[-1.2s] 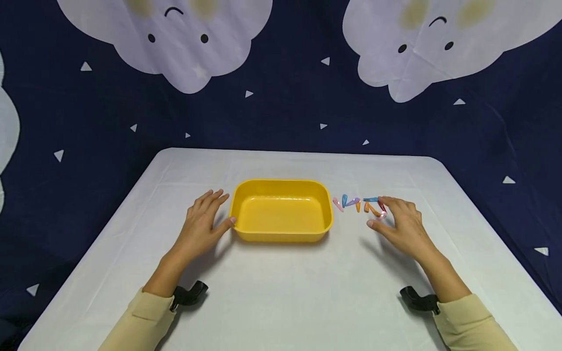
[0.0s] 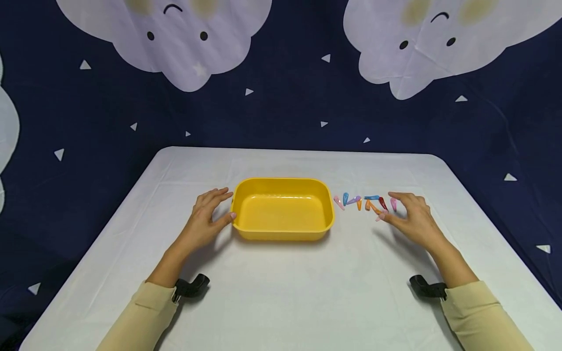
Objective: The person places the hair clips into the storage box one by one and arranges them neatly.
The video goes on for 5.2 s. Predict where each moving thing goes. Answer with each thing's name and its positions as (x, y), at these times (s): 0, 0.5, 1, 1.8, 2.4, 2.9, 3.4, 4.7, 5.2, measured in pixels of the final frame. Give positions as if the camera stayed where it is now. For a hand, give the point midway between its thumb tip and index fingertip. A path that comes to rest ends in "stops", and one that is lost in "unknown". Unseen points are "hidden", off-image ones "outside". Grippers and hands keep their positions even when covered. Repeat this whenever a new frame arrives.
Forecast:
dark red hair clip: (383, 203) (383, 203) (383, 203) (383, 203) (382, 204) (384, 210) (386, 216) stops
right hand: (386, 205) (386, 207) (388, 208) (381, 212) (382, 213) (381, 222) (381, 219) stops

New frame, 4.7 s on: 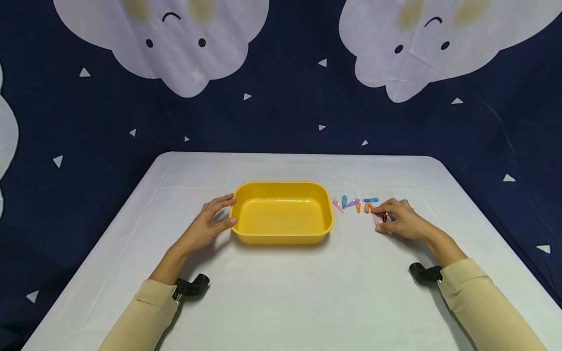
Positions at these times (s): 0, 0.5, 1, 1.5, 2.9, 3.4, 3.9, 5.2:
light pink hair clip: (376, 220) (377, 221) (377, 221) (374, 218) (315, 183) (293, 182) (278, 180) (251, 188)
right hand: (375, 220) (376, 222) (376, 221) (375, 218) (313, 183) (291, 182) (276, 181) (249, 188)

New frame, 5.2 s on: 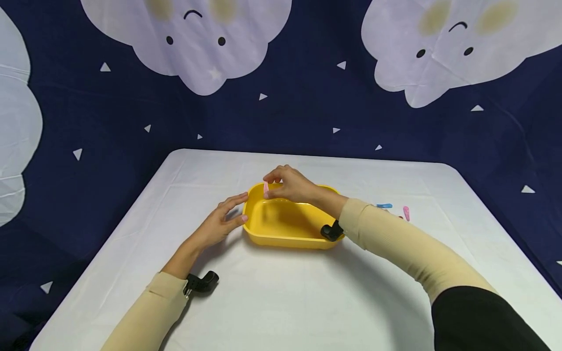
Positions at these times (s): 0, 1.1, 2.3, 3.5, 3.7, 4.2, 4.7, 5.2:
light pink hair clip: (266, 188) (261, 189) (260, 191) (259, 204) (260, 206) (259, 210) (258, 214) (257, 216)
right hand: (264, 188) (259, 188) (258, 190) (258, 204) (258, 206) (256, 212) (256, 215) (255, 217)

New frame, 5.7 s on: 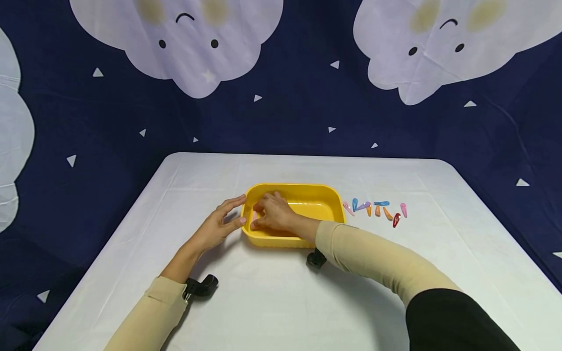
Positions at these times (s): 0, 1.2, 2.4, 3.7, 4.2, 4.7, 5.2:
right hand: (252, 218) (260, 198) (314, 182) (377, 193) (381, 206) stops

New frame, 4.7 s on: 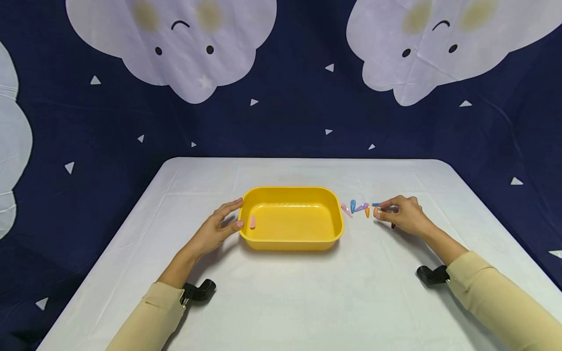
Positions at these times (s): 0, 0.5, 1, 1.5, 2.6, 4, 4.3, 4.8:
orange hair clip: (376, 212) (376, 212) (376, 211) (376, 210) (368, 196) (311, 188) (304, 189) (289, 190)
right hand: (379, 211) (378, 210) (378, 209) (377, 209) (368, 198) (310, 189) (302, 190) (287, 192)

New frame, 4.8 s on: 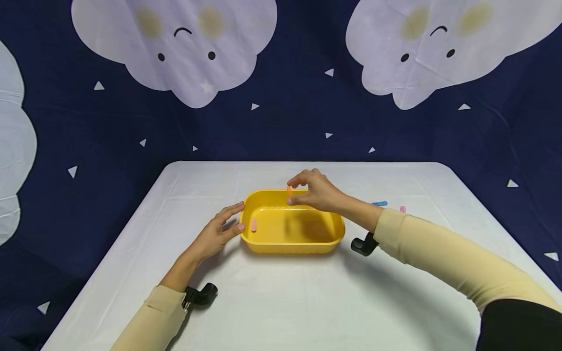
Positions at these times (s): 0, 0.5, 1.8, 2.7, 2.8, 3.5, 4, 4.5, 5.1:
orange hair clip: (290, 193) (276, 194) (266, 199) (261, 210) (260, 212) (261, 217) (260, 220) stops
right hand: (288, 194) (273, 196) (264, 200) (260, 211) (259, 213) (260, 219) (259, 222) stops

